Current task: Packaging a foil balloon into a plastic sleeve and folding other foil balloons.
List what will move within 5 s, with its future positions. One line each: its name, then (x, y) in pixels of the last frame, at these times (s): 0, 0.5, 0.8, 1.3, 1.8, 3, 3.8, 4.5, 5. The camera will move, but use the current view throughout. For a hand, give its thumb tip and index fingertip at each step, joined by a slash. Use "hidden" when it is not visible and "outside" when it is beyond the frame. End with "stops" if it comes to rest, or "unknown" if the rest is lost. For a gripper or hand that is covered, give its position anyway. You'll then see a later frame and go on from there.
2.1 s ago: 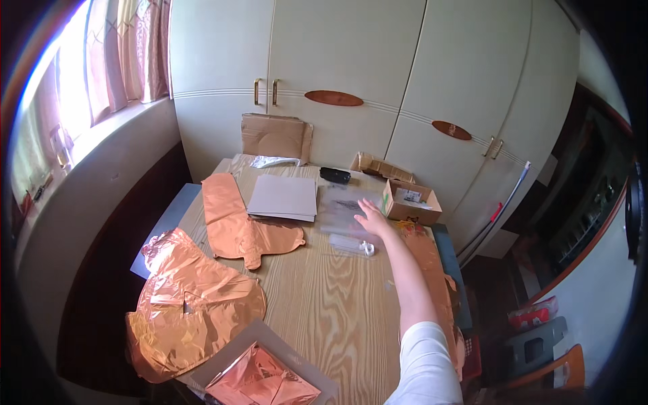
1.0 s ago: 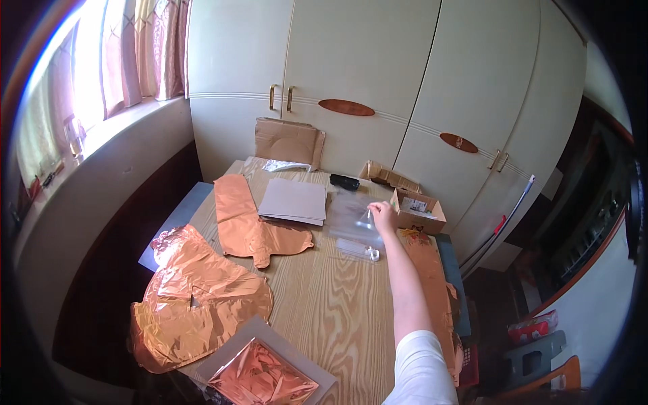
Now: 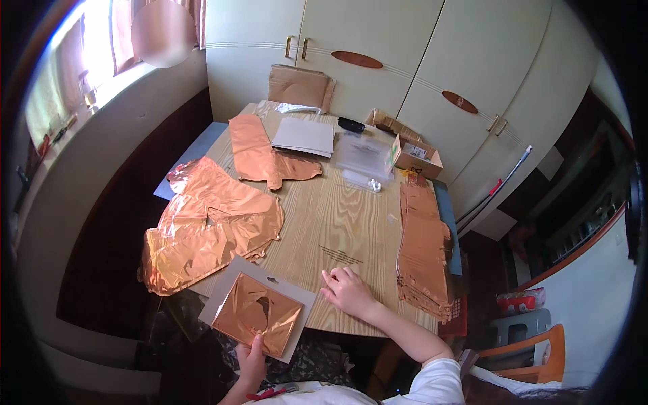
folded copper foil balloon with backing card: (258, 312) (259, 313) (262, 311) (284, 322) (283, 321) (294, 310) (299, 305) (308, 303) (317, 302)
clear plastic sleeve with printed warning: (339, 263) (342, 267) (340, 271) (334, 274) (324, 279) (307, 297) (302, 296) (309, 297) (318, 297)
left hand: (259, 336)/(265, 332) (259, 334)/(265, 330) (263, 334)/(268, 329) (281, 344)/(283, 334) (282, 342)/(285, 332) (290, 345)/(291, 342) (294, 342)/(295, 339) (287, 335)/(300, 337) (287, 335)/(303, 338)
right hand: (322, 292)/(325, 273) (320, 286)/(324, 282) (316, 285)/(319, 284) (306, 288)/(310, 286) (299, 295)/(303, 293) (296, 320)/(298, 317) (294, 327)/(294, 323) (308, 343)/(307, 335) (312, 341)/(311, 337)

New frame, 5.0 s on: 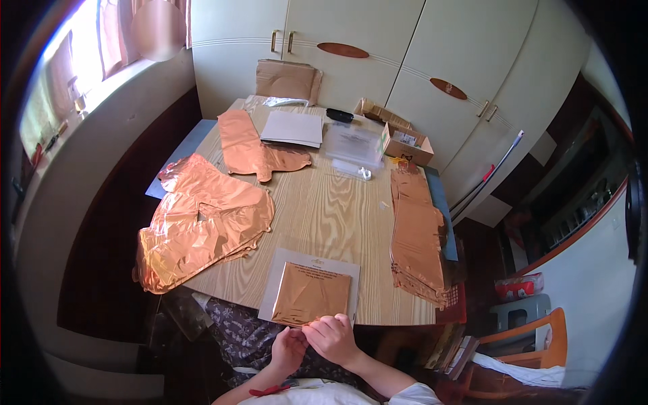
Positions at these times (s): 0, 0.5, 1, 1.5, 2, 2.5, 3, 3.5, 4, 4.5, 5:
folded copper foil balloon with backing card: (312, 294) (315, 287) (316, 285) (317, 282) (317, 283) (320, 281) (318, 279) (325, 268) (325, 274) (319, 275) (300, 279)
clear plastic sleeve with printed warning: (312, 288) (315, 283) (316, 281) (317, 278) (317, 280) (320, 278) (318, 277) (325, 265) (327, 272) (321, 274) (302, 283)
small clear packet with white ribbon: (355, 170) (355, 170) (355, 170) (355, 170) (355, 170) (355, 170) (355, 170) (355, 170) (356, 170) (365, 174) (306, 287)
left hand: (284, 328)/(300, 331) (289, 327)/(310, 324) (291, 327)/(312, 322) (293, 328)/(314, 324) (308, 345)/(313, 335) (288, 311)/(293, 300) (287, 312)/(293, 302) (286, 279)/(291, 269) (281, 275)/(280, 271) (273, 276)/(271, 272) (276, 282)/(272, 277)
right hand: (308, 333)/(307, 329) (308, 327)/(307, 322) (309, 321)/(309, 319) (311, 316)/(313, 316) (323, 320)/(324, 302) (331, 315)/(328, 303) (335, 313)/(330, 302) (350, 288)/(338, 275) (369, 180)/(368, 178) (373, 184)/(373, 182) (320, 287)/(321, 282)

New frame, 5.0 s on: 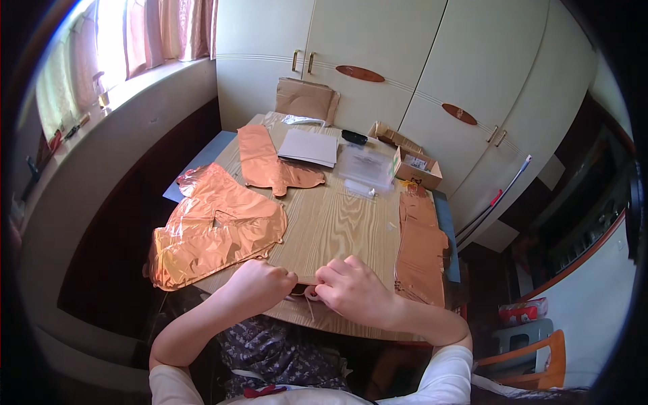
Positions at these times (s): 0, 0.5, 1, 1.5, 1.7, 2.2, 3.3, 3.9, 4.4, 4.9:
left hand: (283, 289)/(280, 284) (287, 308)/(286, 302) (284, 314)/(286, 305) (283, 321)/(287, 309) (285, 321)/(288, 308) (291, 323)/(290, 310) (300, 329)/(300, 315) (330, 319)/(331, 311) stops
right hand: (324, 296)/(325, 291) (300, 352)/(302, 308) (306, 363)/(311, 322) (301, 365)/(310, 329) (303, 359)/(316, 320) (311, 355)/(325, 323) (355, 238)/(351, 235) (351, 348)/(348, 338) (340, 335)/(340, 328) (346, 321)/(349, 311)

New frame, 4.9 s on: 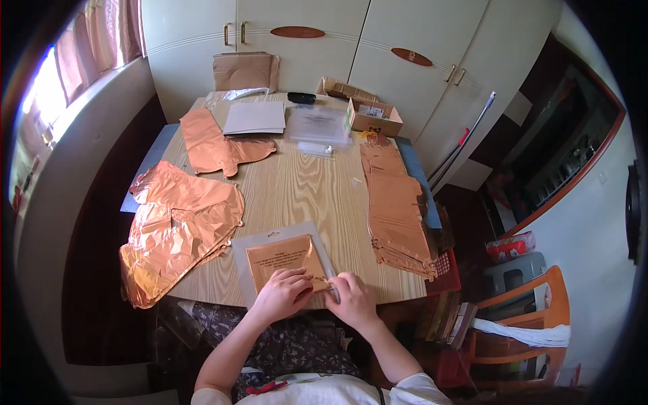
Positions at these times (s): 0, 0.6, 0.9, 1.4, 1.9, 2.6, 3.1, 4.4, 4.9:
folded copper foil balloon with backing card: (285, 260) (285, 261) (287, 261) (287, 262) (289, 261) (290, 254) (299, 250) (302, 261) (301, 263)
clear plastic sleeve with printed warning: (283, 257) (284, 258) (286, 258) (285, 259) (288, 258) (289, 251) (297, 247) (300, 258) (300, 260)
left hand: (311, 294)/(309, 286) (311, 296)/(310, 288) (312, 296)/(310, 288) (309, 298)/(311, 288) (261, 299)/(262, 290) (263, 291)/(261, 284) (263, 293)/(268, 281) (267, 309)/(268, 293) (265, 304)/(267, 296)
right hand: (330, 293)/(331, 282) (331, 296)/(330, 283) (324, 295)/(328, 280) (328, 291)/(329, 273) (330, 285)/(328, 278) (327, 278)/(327, 272) (277, 304)/(275, 298) (355, 301)/(351, 282) (347, 311)/(345, 284)

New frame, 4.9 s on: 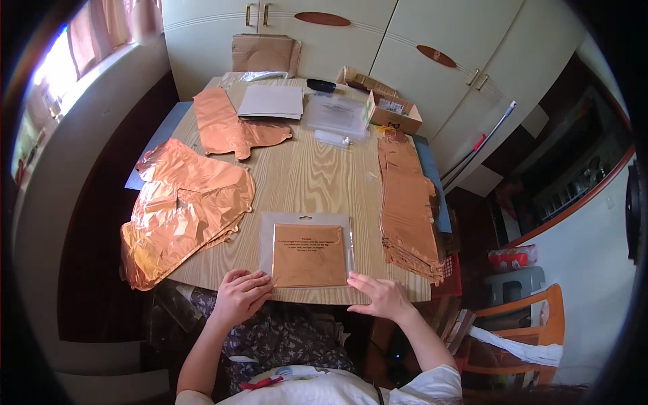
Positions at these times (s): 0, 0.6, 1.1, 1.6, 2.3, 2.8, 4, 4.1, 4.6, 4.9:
folded copper foil balloon with backing card: (309, 255) (309, 256) (308, 257) (309, 249) (301, 265) (295, 271) (306, 263) (307, 261) (306, 267) (309, 259)
clear plastic sleeve with printed warning: (308, 252) (308, 253) (307, 254) (308, 246) (300, 261) (295, 268) (306, 260) (307, 258) (306, 264) (309, 257)
left hand: (268, 294)/(270, 286) (268, 280)/(262, 284) (266, 279)/(259, 274) (315, 303)/(310, 276) (291, 314)/(286, 291) (247, 293)/(242, 286) (258, 264)/(252, 242) (269, 269)/(260, 240) (266, 251)/(268, 247) (260, 245)/(263, 238)
right hand: (350, 308)/(352, 280) (347, 282)/(354, 281) (351, 278)/(358, 274) (332, 290)/(327, 280) (356, 291)/(352, 290) (339, 291)/(342, 276) (354, 262)/(357, 250) (347, 259)/(350, 249) (344, 247)/(342, 250) (387, 240)/(375, 234)

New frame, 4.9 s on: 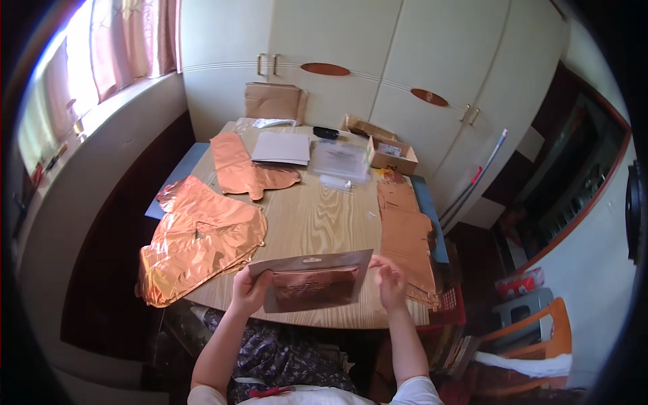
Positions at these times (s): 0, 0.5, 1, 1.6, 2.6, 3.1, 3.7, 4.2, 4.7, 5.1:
folded copper foil balloon with backing card: (313, 285) (412, 311) (462, 280) hidden hidden hidden hidden hidden hidden hidden
clear plastic sleeve with printed warning: (313, 282) (412, 311) (462, 280) hidden hidden hidden hidden hidden hidden hidden
copper number-four foil balloon: (202, 236) (202, 236) (202, 236) (202, 236) (202, 236) (202, 236) (195, 238) (197, 231) (123, 204) (249, 270)
left hand: (270, 272)/(273, 266) (378, 307)/(391, 301) (371, 309)/(382, 293) (345, 304)/(354, 293) (173, 333)/(169, 330) (216, 246)/(205, 229) (248, 256)/(234, 233) (171, 212)/(168, 214) (92, 166)/(91, 170) (224, 290)/(229, 271)
right hand: (382, 269)/(372, 264) (448, 308)/(460, 294) (473, 305)/(476, 301) (430, 311)/(430, 314) (525, 334)/(537, 309) (259, 226)/(253, 222) (249, 251)/(243, 234) (248, 246)/(247, 226) (247, 248)/(250, 225) (256, 242)/(287, 186)

